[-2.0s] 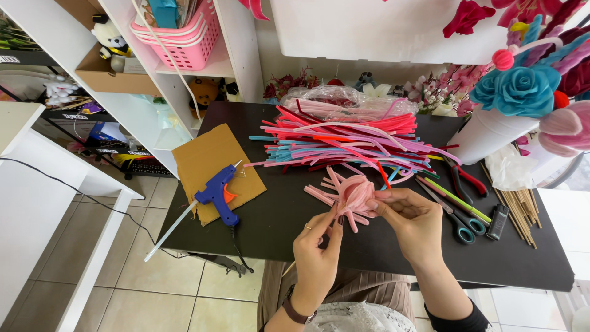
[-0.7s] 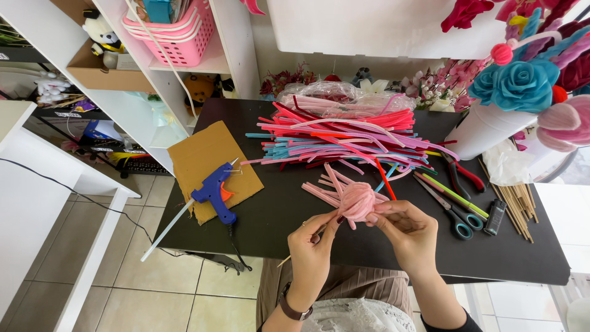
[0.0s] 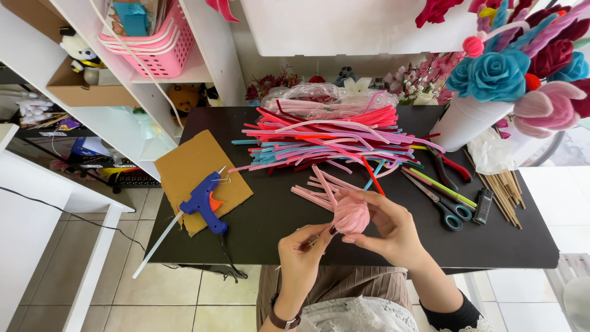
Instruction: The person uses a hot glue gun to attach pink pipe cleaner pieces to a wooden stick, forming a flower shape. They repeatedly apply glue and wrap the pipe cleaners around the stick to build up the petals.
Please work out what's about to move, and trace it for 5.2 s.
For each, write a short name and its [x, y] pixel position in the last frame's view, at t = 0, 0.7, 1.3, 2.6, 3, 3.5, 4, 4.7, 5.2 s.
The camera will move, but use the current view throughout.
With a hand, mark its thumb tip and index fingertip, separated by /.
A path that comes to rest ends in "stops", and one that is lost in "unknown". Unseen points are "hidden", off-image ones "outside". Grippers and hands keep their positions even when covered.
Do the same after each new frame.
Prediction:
pink pipe cleaner flower on a wooden stick: [351, 216] [356, 221] [356, 224] [336, 213] stops
left hand: [332, 232]/[334, 225] [333, 237]/[334, 232] [335, 238]/[334, 234] [333, 233]/[344, 232] [337, 232]/[346, 239] [335, 236]/[343, 236] [335, 233]/[345, 236] [336, 235]/[347, 237] [335, 233]/[343, 243]
right hand: [344, 242]/[347, 193] [366, 230]/[354, 205] [369, 231]/[357, 207] [340, 206]/[327, 193] [341, 212]/[327, 197] [343, 207]/[329, 195] stops

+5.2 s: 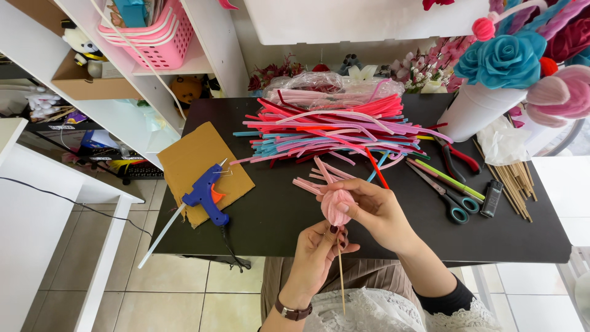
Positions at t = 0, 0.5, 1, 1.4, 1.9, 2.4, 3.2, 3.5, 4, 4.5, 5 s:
pink pipe cleaner flower on a wooden stick: [337, 207] [341, 212] [344, 213] [346, 214] [345, 224] [344, 223] [353, 217] [350, 210] [347, 208] [337, 198] [340, 200]
left hand: [336, 226]/[345, 236] [337, 227]/[343, 245] [339, 230]/[346, 249] [338, 231]/[348, 248] [333, 235]/[337, 255] [333, 238]/[341, 245] [340, 236]/[348, 237] [337, 233]/[354, 232] [341, 227]/[352, 233] [334, 221]/[351, 219] [335, 221]/[352, 225]
right hand: [343, 199]/[329, 189] [368, 198]/[338, 181] [343, 236]/[341, 202] [347, 240]/[349, 204] [359, 246]/[368, 221] [350, 244]/[367, 226] [352, 241]/[360, 203] [352, 229]/[352, 191] [352, 217]/[348, 189] [368, 209]/[365, 204] [358, 225]/[355, 217]

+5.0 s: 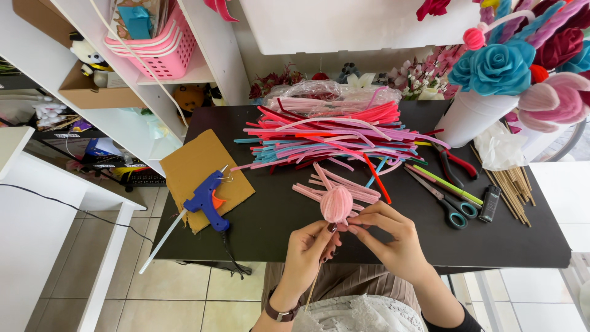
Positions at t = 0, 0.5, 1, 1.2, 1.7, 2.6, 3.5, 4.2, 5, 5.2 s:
pink pipe cleaner flower on a wooden stick: [336, 205] [316, 200] [315, 202] [319, 200] [348, 176] [359, 171] [355, 171] [354, 170] [348, 172] [336, 180]
left hand: [331, 226]/[347, 229] [321, 222]/[333, 216] [324, 223]/[332, 226] [326, 226]/[333, 225] [292, 229]/[299, 224] [292, 220]/[301, 216] [293, 219]/[300, 236] [308, 224]/[312, 215] [310, 217]/[308, 198] [331, 219]/[331, 198]
right hand: [353, 229]/[350, 222] [325, 270]/[322, 265] [326, 266]/[319, 265] [329, 265]/[321, 264] [350, 243]/[344, 239] [361, 236]/[355, 233] [361, 237]/[354, 233] [360, 236]/[353, 232] [357, 237]/[350, 234] [348, 245]/[341, 241]

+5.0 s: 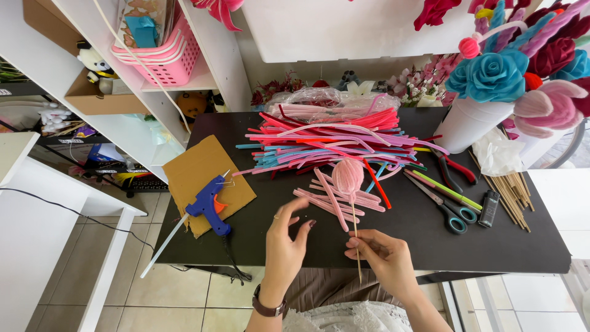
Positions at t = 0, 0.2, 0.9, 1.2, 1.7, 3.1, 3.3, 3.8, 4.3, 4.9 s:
pink pipe cleaner flower on a wooden stick: [348, 177] [335, 185] [324, 198] [322, 200] [321, 200] [326, 200] [319, 205] [315, 208] [321, 206] [318, 220]
left hand: [310, 220]/[308, 202] [330, 222]/[331, 202] [334, 217]/[339, 222] [325, 221]/[332, 227] [330, 221]/[335, 225] [306, 227]/[309, 208] [323, 230]/[340, 222] [326, 222]/[333, 229] [320, 225]/[335, 229] [319, 243]/[331, 242]
right hand: [356, 241]/[349, 238] [347, 249]/[341, 245] [339, 257]/[330, 253] [338, 262]/[329, 260] [336, 262]/[327, 261] [339, 261]/[334, 255] [336, 265]/[330, 261] [335, 265]/[330, 259] [336, 272]/[330, 275] [342, 292]/[337, 298]

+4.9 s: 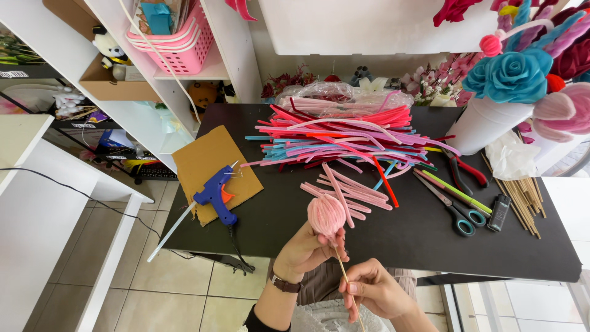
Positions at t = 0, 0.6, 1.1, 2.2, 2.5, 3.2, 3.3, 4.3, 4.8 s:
pink pipe cleaner flower on a wooden stick: [325, 215] [330, 222] [323, 228] [341, 218] [336, 215] [318, 218] [316, 217] [185, 258] [186, 267]
left hand: [326, 238]/[338, 237] [336, 244]/[341, 242] [324, 250]/[333, 255] [334, 232]/[344, 243] [331, 228]/[340, 236] [309, 229]/[318, 227] [308, 228]/[318, 229] [197, 268]/[202, 258] [192, 281]/[208, 282]
right hand: [347, 287]/[341, 293] [336, 286]/[332, 290] [330, 293]/[326, 293] [347, 237]/[346, 215] [344, 235]/[345, 219] [329, 260]/[326, 254] [325, 261]/[324, 255] [251, 202]/[248, 200] [209, 201]/[222, 194]

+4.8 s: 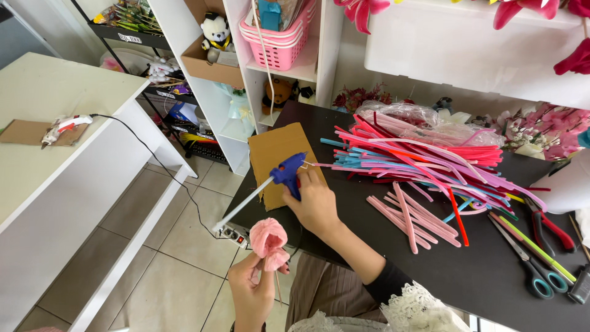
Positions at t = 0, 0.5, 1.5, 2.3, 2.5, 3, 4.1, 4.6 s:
pink pipe cleaner flower on a wooden stick: [269, 242] [288, 248] [329, 221] [331, 218] [330, 218] [328, 215] stops
blue hot glue gun: [287, 172] [366, 176] [416, 248] [404, 247] [405, 248] [402, 253] [385, 266] [380, 266]
left hand: [273, 256]/[285, 262] [281, 257]/[291, 263] [308, 228]/[308, 245] [314, 225]/[321, 237] [314, 226]/[319, 238] [313, 227]/[316, 244] [317, 225]/[323, 243] [320, 227]/[326, 242]
right hand: [287, 188]/[299, 185] [375, 186]/[349, 186] [423, 267]/[398, 247] [409, 266]/[399, 251] [408, 266]/[400, 252] [405, 271]/[400, 255] [388, 282]/[388, 260] [383, 282]/[385, 260]

